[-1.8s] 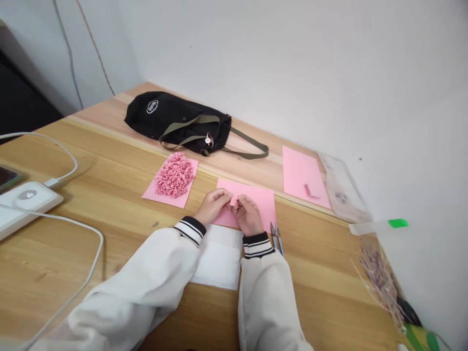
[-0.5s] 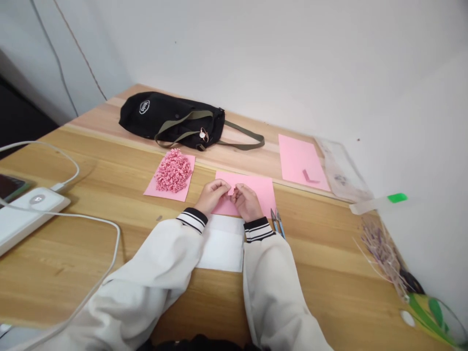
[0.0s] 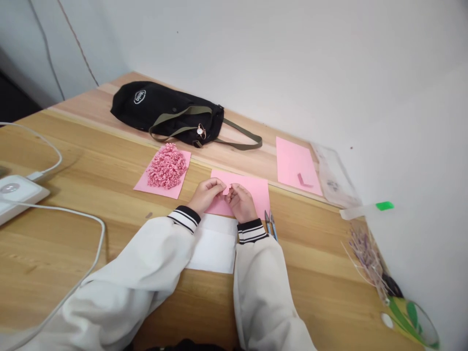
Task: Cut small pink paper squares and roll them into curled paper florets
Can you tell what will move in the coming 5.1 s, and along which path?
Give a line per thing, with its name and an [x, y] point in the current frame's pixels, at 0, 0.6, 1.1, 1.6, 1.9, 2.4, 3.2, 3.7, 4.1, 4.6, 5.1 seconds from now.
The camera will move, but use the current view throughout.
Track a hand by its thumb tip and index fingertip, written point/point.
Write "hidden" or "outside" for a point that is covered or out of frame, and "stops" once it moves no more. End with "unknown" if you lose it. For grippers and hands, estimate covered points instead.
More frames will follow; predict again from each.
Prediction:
right hand: [232, 184]/[232, 188] [231, 184]/[232, 188] [231, 184]/[232, 190] [230, 185]/[232, 190] [230, 186]/[231, 190] [229, 186]/[231, 191] [228, 186]/[230, 190] [227, 188]/[229, 192] [226, 189]/[230, 194] stops

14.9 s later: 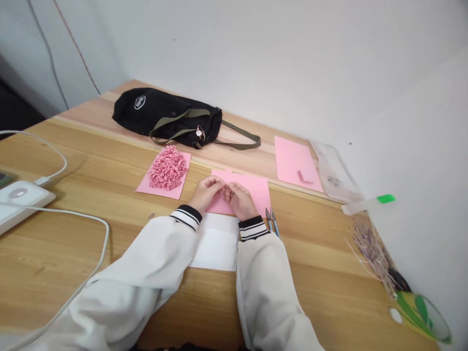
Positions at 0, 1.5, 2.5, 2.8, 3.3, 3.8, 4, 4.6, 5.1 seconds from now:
left hand: [226, 184]/[225, 187] [232, 185]/[236, 176] [219, 191]/[219, 177] [214, 207]/[216, 192] [207, 212]/[214, 196] [206, 219]/[214, 204] [205, 218]/[214, 204] [203, 216]/[214, 203] [201, 218]/[213, 205]
right hand: [229, 184]/[230, 188] [247, 183]/[248, 190] [243, 185]/[243, 190] [239, 187]/[239, 193] [226, 222]/[230, 211] [229, 222]/[239, 207] [234, 221]/[241, 211] [216, 242]/[223, 223] [249, 228]/[252, 219]

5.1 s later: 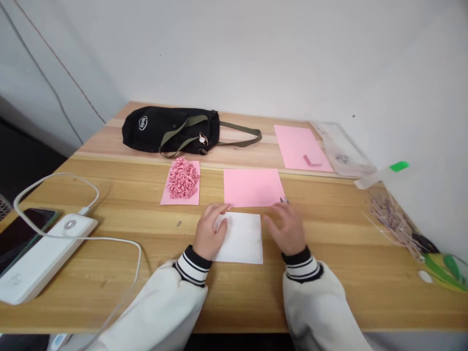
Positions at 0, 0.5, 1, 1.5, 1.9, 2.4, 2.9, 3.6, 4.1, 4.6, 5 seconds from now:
small pink paper piece: hidden [227, 213] [235, 215] [244, 225] [250, 229] [247, 232] [249, 236] stops
blue thread snips: [284, 203] [292, 212] [301, 218] stops
left hand: [222, 219]/[230, 206] [223, 221]/[231, 210] [230, 223]/[236, 215] [237, 233]/[247, 223] [241, 240]/[254, 230] [241, 233]/[246, 229] [246, 238]/[253, 235] [247, 239]/[249, 236] stops
right hand: [266, 220]/[268, 212] [290, 219]/[293, 208] [267, 220]/[262, 218] [245, 233]/[239, 231] [248, 231]/[243, 233] [246, 238]/[243, 240] [249, 245]/[245, 245] [248, 246]/[242, 245] [247, 247]/[241, 246] stops

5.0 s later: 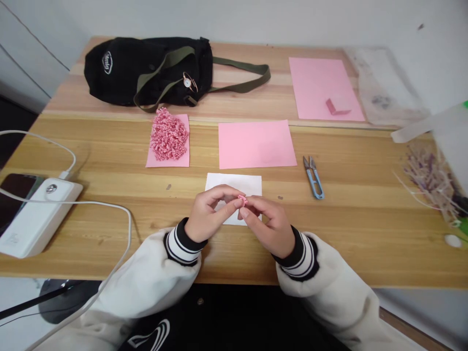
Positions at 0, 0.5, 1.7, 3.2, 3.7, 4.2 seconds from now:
right hand: [242, 211]/[235, 212] [244, 207]/[238, 209] [242, 210]/[238, 213] [246, 204]/[243, 209] [248, 204]/[245, 211] [240, 211]/[242, 214]

